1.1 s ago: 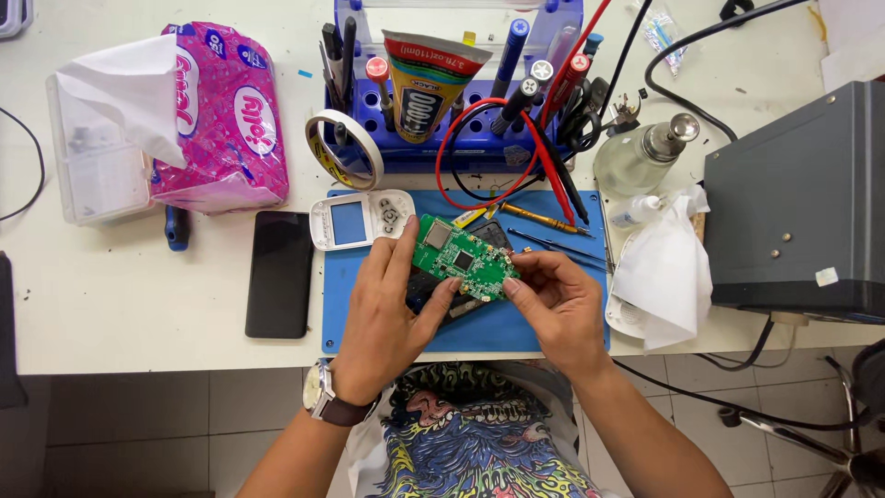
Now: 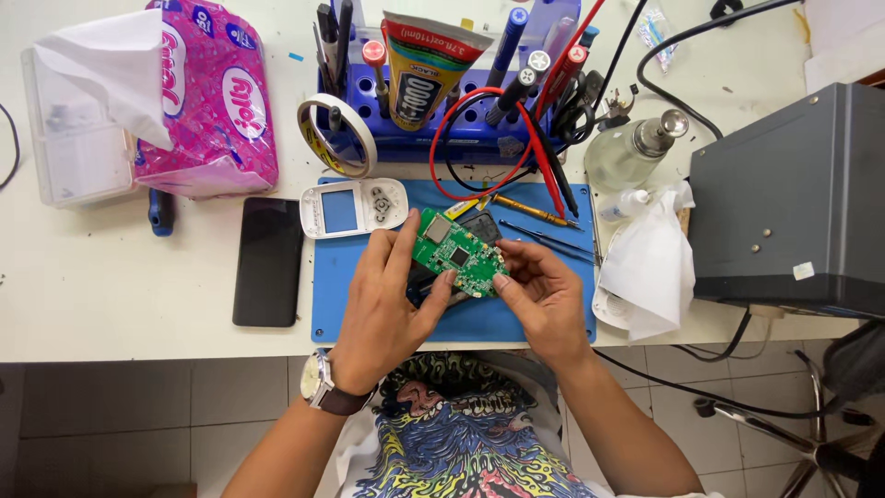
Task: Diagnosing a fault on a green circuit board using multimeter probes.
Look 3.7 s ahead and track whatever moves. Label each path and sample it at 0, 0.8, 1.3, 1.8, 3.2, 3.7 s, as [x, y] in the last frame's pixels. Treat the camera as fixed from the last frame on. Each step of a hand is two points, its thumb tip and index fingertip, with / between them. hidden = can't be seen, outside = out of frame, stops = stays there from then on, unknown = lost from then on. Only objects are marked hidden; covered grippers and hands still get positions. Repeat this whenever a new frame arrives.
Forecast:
left hand: [448, 272]/[418, 210] [446, 278]/[417, 215] [449, 278]/[416, 217] [450, 280]/[416, 218] [451, 291]/[430, 235] [449, 290]/[434, 237]

